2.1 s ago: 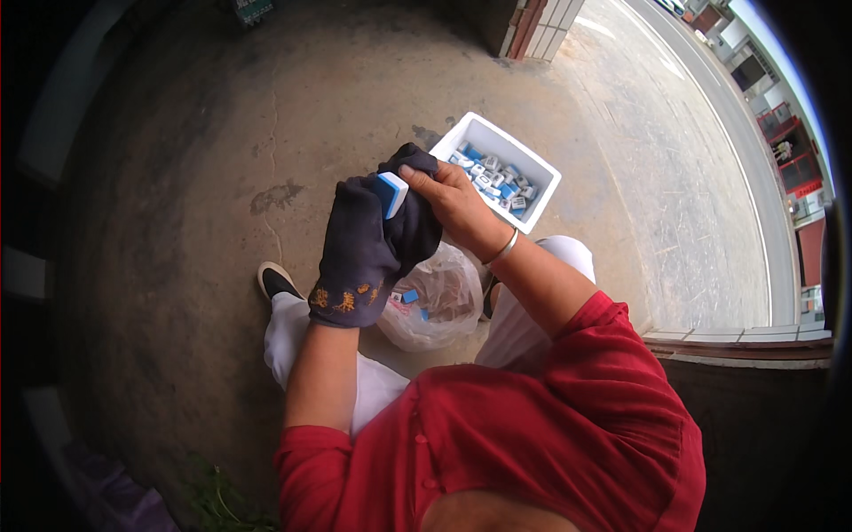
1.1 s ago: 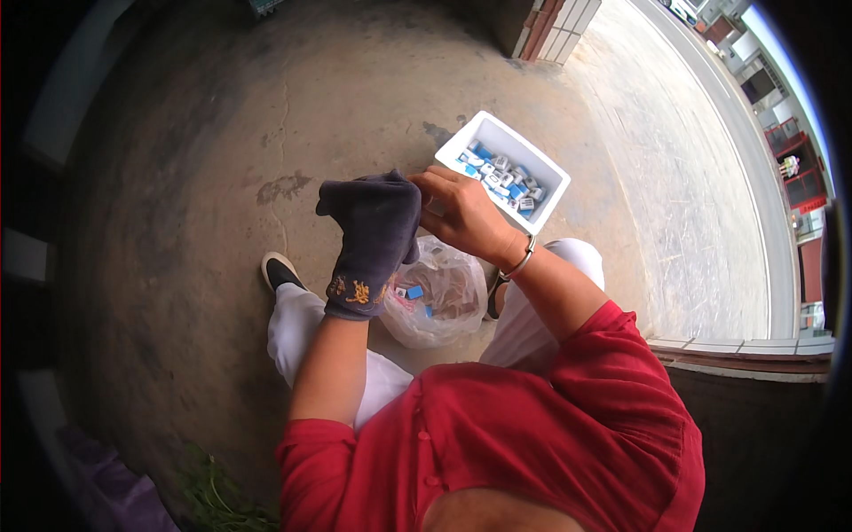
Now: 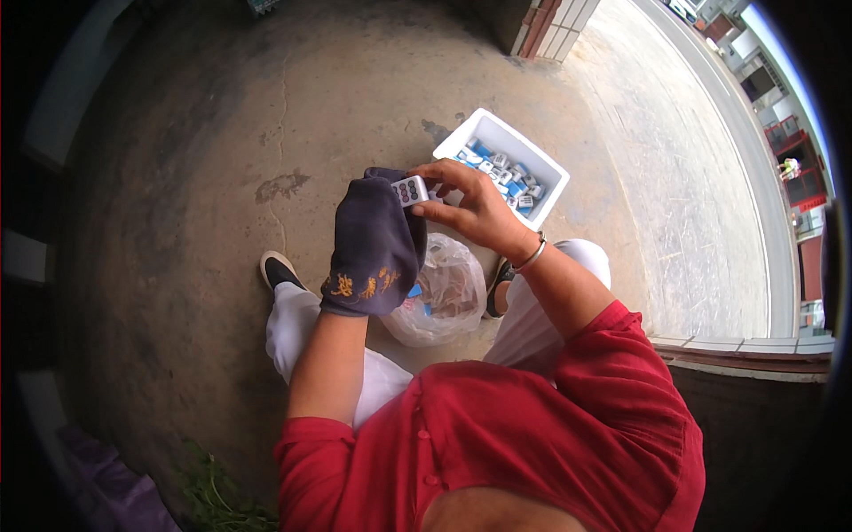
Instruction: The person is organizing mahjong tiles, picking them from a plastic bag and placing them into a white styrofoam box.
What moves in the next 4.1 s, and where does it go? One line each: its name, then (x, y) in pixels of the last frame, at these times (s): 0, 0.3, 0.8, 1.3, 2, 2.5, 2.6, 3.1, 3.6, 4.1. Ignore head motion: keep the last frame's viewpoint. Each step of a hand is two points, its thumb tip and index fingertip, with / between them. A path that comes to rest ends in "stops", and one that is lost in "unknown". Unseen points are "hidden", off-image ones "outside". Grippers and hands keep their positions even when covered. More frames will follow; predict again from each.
dark purple cloth with gold embroidery: (375, 242) (376, 244) (364, 250) (346, 243) (319, 259) (309, 258) (313, 260) (338, 244) (339, 249) (371, 227)
blue and white mahjong tile: (410, 192) (420, 199) (502, 186) hidden hidden hidden hidden hidden hidden hidden
blue and white mahjong tile: (396, 292) (396, 292) (396, 292) (396, 292) (396, 292) (395, 259) (394, 251) (392, 191) (343, 200) (360, 187)
left hand: (421, 206)/(418, 188) (417, 207)/(415, 199) (394, 231)/(407, 219) (399, 236)/(414, 224) (364, 237)/(377, 222) (358, 228)/(365, 222) (360, 228)/(364, 228) (370, 214)/(363, 205) (334, 180)/(363, 190) (362, 176)/(384, 161)
right hand: (417, 212)/(411, 175) (418, 219)/(411, 185) (499, 193)/(507, 180) (432, 273)/(430, 272) (408, 299)/(401, 297) (396, 308)/(396, 305) (400, 306)/(399, 301) (401, 212)/(398, 187) (402, 207)/(390, 179) (395, 156)/(385, 164)

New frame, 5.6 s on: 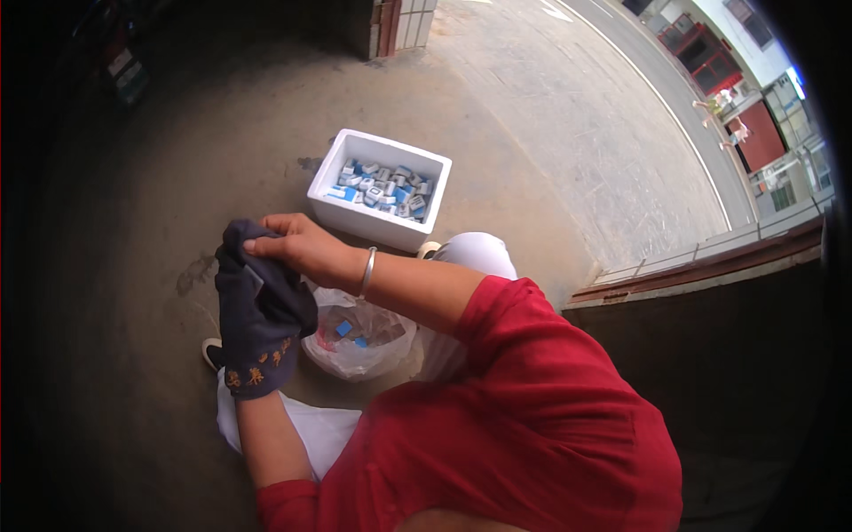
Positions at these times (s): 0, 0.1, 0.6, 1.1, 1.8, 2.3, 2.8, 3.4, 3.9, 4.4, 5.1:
dark purple cloth with gold embroidery: (261, 313) (262, 315) (250, 318) (256, 319) (252, 320) (259, 312) (255, 320) (255, 324) (251, 326) (261, 325) (245, 333)
left hand: (236, 276)/(240, 246) (254, 271)/(249, 248) (274, 271)/(262, 255) (277, 278)/(268, 269) (260, 273)/(258, 259) (238, 266)/(243, 232) (229, 272)/(243, 243) (233, 268)/(255, 256) (222, 278)/(247, 261) (235, 268)/(256, 253) (232, 266)/(250, 251)
right hand: (243, 252)/(239, 251) (245, 260)/(237, 252) (241, 266)/(232, 256) (239, 271)/(233, 264) (242, 286)/(235, 264) (250, 242)/(241, 242) (242, 253)/(237, 255) (241, 286)/(239, 273) (242, 289)/(230, 278) (244, 279)/(242, 272) (258, 309)/(233, 267)

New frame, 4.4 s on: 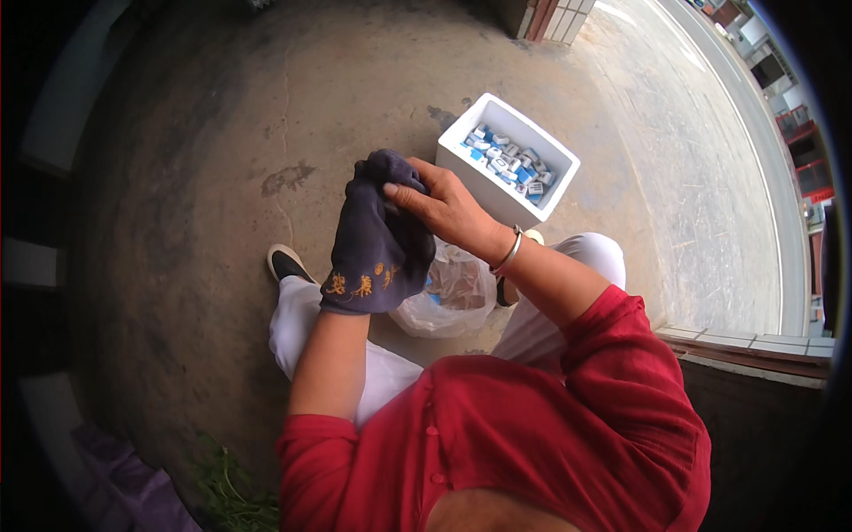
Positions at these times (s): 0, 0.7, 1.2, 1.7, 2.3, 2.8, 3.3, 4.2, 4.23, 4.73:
dark purple cloth with gold embroidery: (378, 237) (357, 238) (372, 234) (363, 227) (365, 237) (368, 237) (372, 234) (356, 221) stops
blue and white mahjong tile: hidden (384, 190) (389, 179) (394, 168) (389, 183) (397, 184) (405, 172) (373, 234) (369, 236) (373, 246)
left hand: (374, 172)/(400, 167) (374, 167)/(395, 163) (416, 199)/(412, 176) (405, 170)/(390, 151) (392, 176)/(390, 174) (366, 163)/(403, 175) (405, 180)/(414, 194) (391, 172)/(392, 177) (393, 177)/(398, 172) (375, 161)/(367, 174)
right hand: (388, 185)/(381, 178) (390, 219)/(383, 167) (413, 209)/(400, 178) (405, 168)/(395, 149) (393, 209)/(383, 171) (398, 204)/(389, 178) (403, 192)/(389, 164) (381, 258)/(372, 218) (375, 262)/(367, 221) (371, 264)/(377, 236)

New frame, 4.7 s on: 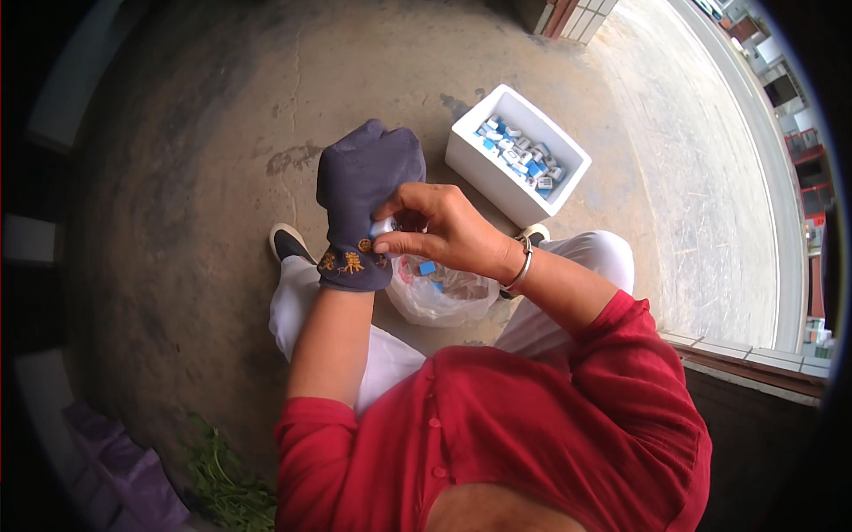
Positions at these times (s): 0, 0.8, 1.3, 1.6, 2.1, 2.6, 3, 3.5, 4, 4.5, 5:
dark purple cloth with gold embroidery: (365, 197) (341, 207) (363, 217) (357, 226) (351, 219) (355, 201) (353, 191) (345, 195) (350, 195) (354, 196) (358, 206)
blue and white mahjong tile: (383, 229) (433, 216) hidden hidden hidden hidden hidden hidden hidden hidden hidden
blue and white mahjong tile: (427, 267) (427, 267) (427, 267) (427, 267) (428, 271) (428, 274) (388, 174) (384, 137) (393, 133) (397, 138) (397, 154)
left hand: (392, 141)/(383, 154) (339, 151)/(349, 151) (401, 182)/(408, 174) (388, 203)/(391, 192) (388, 179)/(381, 162) (383, 154)/(369, 138) (398, 151)/(405, 143) (379, 125)/(396, 128) (383, 138)/(391, 137) (390, 140)/(403, 138) (372, 140)/(394, 129)
right hand: (381, 247)/(388, 219) (435, 224)/(428, 203) (496, 177)/(495, 180) (434, 279)/(430, 270) (431, 282)/(426, 278) (432, 271)/(426, 263) (405, 202)/(403, 170) (388, 164)/(380, 130) (396, 155)/(387, 124) (401, 159)/(384, 135) (404, 175)/(386, 134)

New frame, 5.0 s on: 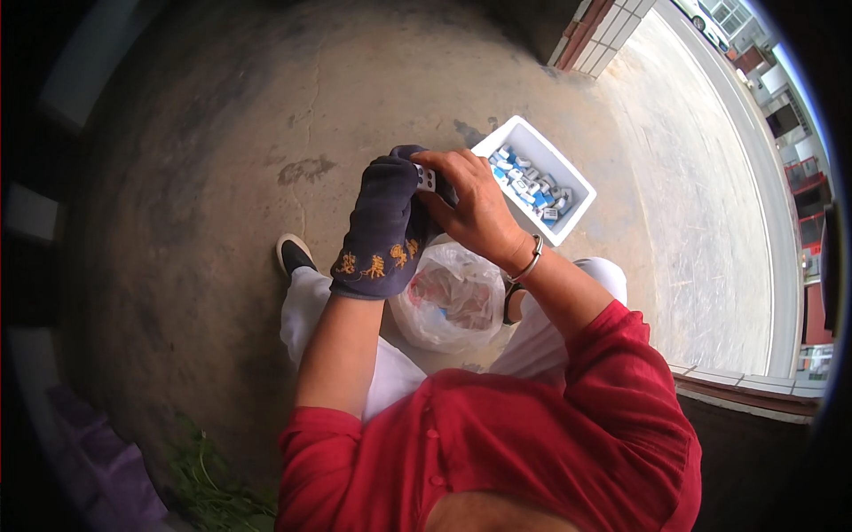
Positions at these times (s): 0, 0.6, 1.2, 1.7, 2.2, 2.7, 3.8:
dark purple cloth with gold embroidery: (383, 223) (387, 228) (384, 227) (384, 229) (389, 229) (389, 230) (399, 235)
blue and white mahjong tile: (423, 177) (424, 179) (418, 182) (422, 188) (423, 190) (425, 193) (429, 202)
left hand: (403, 161)/(423, 153) (390, 158)/(420, 157) (401, 159)/(421, 161) (407, 162)/(421, 168) (436, 189)/(422, 180) (436, 184)/(432, 183) (441, 193)/(436, 175)
right hand: (428, 198)/(416, 157) (428, 201)/(418, 166) (421, 206)/(415, 157) (426, 211)/(420, 165) (430, 211)/(416, 164) (429, 218)/(423, 174) (436, 219)/(423, 163)

